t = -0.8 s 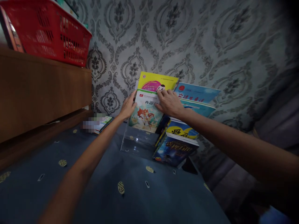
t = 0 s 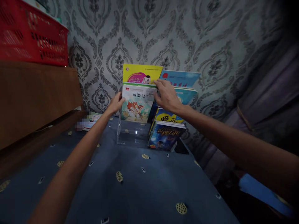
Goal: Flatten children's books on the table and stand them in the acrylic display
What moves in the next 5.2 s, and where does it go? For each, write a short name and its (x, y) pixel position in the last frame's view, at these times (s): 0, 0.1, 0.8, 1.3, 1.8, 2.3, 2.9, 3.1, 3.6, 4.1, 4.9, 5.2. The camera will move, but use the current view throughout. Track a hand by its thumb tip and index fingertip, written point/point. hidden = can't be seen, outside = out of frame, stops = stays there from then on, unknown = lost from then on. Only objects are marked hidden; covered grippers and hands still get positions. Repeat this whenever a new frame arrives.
green book with boy playing guitar on cover: (91, 120) (91, 120) (91, 120) (91, 120) (94, 119) (95, 120) (96, 132) (97, 136) (95, 154) (95, 155) (122, 180) (129, 201)
left hand: (125, 97)/(126, 94) (126, 95)/(125, 93) (125, 84)/(126, 89) (100, 133)/(99, 129) (99, 126)/(97, 125) (94, 130)/(95, 129) unknown
right hand: (154, 93)/(152, 82) (159, 94)/(156, 83) (168, 145)/(161, 138) (141, 175)/(135, 174) (142, 175)/(136, 173) (142, 175)/(137, 173) (141, 174)/(135, 175) (141, 174)/(135, 175) stops

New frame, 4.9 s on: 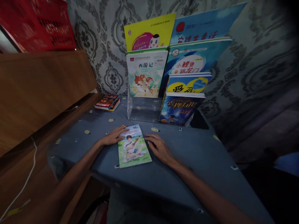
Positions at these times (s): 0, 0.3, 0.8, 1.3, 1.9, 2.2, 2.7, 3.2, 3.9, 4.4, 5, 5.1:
green book with boy playing guitar on cover: (133, 146) (137, 158) (137, 158) (139, 155) (139, 155) (139, 154) (139, 154) (138, 152) (139, 151) (140, 156) (140, 153) (140, 153)
left hand: (124, 137)/(129, 130) (136, 134)/(140, 127) (136, 134)/(141, 128) (135, 133)/(141, 129) (133, 132)/(139, 127) (130, 131)/(136, 126) (132, 132)/(137, 127) (133, 131)/(138, 128) (133, 131)/(137, 129) (142, 139)/(148, 135) (134, 135)/(136, 131) (134, 135)/(136, 130)
right hand: (148, 142)/(142, 140) (148, 143)/(142, 141) (142, 149)/(143, 136) (145, 144)/(145, 133) (134, 144)/(136, 134) (127, 146)/(127, 138) (128, 150)/(124, 144) (123, 165)/(122, 153) (140, 146)/(145, 136) (145, 146)/(147, 135) stops

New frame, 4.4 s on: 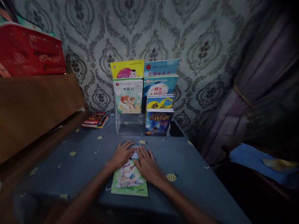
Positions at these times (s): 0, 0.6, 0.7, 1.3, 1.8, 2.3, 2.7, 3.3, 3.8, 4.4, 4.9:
green book with boy playing guitar on cover: (131, 171) (131, 168) (131, 168) (130, 167) (127, 168) (128, 166) (128, 167) (129, 166) (128, 166) (128, 165) (125, 160)
left hand: (131, 153)/(136, 149) (124, 150)/(126, 145) (123, 150)/(125, 145) (120, 152)/(121, 147) (117, 155)/(121, 149) (123, 150)/(124, 146) (132, 152)/(136, 148) (140, 155)/(144, 150) (139, 160)/(144, 156) (134, 178)/(142, 173) (136, 176)/(147, 176)
right hand: (135, 160)/(136, 149) (135, 159)/(137, 149) (135, 159)/(137, 149) (137, 168)/(138, 154) (138, 178)/(138, 161) (138, 161)/(137, 154) (141, 159)/(138, 152) (146, 154)/(142, 142) (145, 155)/(140, 146) (137, 155)/(134, 147) (132, 148)/(127, 143)

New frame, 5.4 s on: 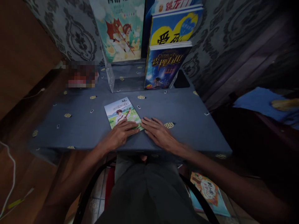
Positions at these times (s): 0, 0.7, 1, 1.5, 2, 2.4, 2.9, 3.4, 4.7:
green book with boy playing guitar on cover: (123, 117) (123, 118) (122, 118) (123, 117) (126, 110) (129, 96) (134, 118) (131, 120) (132, 122)
left hand: (128, 132)/(140, 131) (116, 146)/(125, 137) (108, 139)/(117, 134) (111, 121)/(108, 112) (118, 110)/(115, 105) (117, 97)/(116, 90) (118, 116)/(126, 112) (117, 115)/(120, 108) (135, 105)/(141, 102)
right hand: (145, 130)/(137, 124) (137, 143)/(130, 132) (122, 147)/(115, 138) (131, 132)/(127, 122) (138, 120)/(134, 114) (143, 97)/(141, 93) (148, 114)/(140, 114) (141, 120)/(136, 119) (139, 114)/(135, 105)

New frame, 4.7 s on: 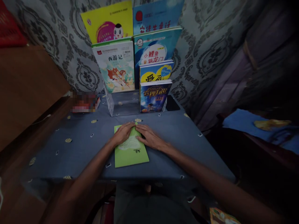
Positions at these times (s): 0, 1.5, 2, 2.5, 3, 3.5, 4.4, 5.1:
green book with boy playing guitar on cover: (130, 145) (128, 143) (128, 144) (130, 145) (138, 140) (123, 120) (123, 107) (116, 83)
left hand: (132, 128)/(138, 126) (119, 173)/(131, 165) (111, 168)/(122, 162) (119, 148)/(130, 147) (119, 142)/(126, 138) (112, 125)/(115, 124) (115, 116)/(115, 112) (106, 92)/(105, 89)
right hand: (137, 137)/(133, 129) (151, 168)/(141, 159) (138, 166)/(129, 159) (132, 133)/(128, 127) (135, 128)/(130, 130) (137, 123)/(133, 118) (134, 110)/(131, 108) (130, 86)/(128, 86)

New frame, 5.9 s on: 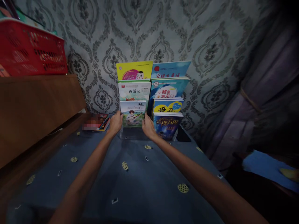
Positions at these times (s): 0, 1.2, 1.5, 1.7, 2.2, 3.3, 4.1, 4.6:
red illustrated book: (96, 122) (96, 122) (96, 122) (96, 122) (96, 122) (96, 121) (99, 146) (101, 149)
left hand: (122, 115)/(122, 115) (123, 114)/(119, 112) (123, 115)/(119, 111) (123, 116)/(119, 110) (122, 120)/(118, 114) (98, 128)/(98, 127) (108, 157)/(104, 158) (99, 142)/(98, 137)
right hand: (143, 120)/(142, 111) (142, 121)/(142, 115) (142, 121)/(141, 116) (141, 122)/(142, 115) (141, 125)/(142, 115) (138, 157)/(134, 152) (138, 157)/(133, 153) (137, 158)/(132, 154)

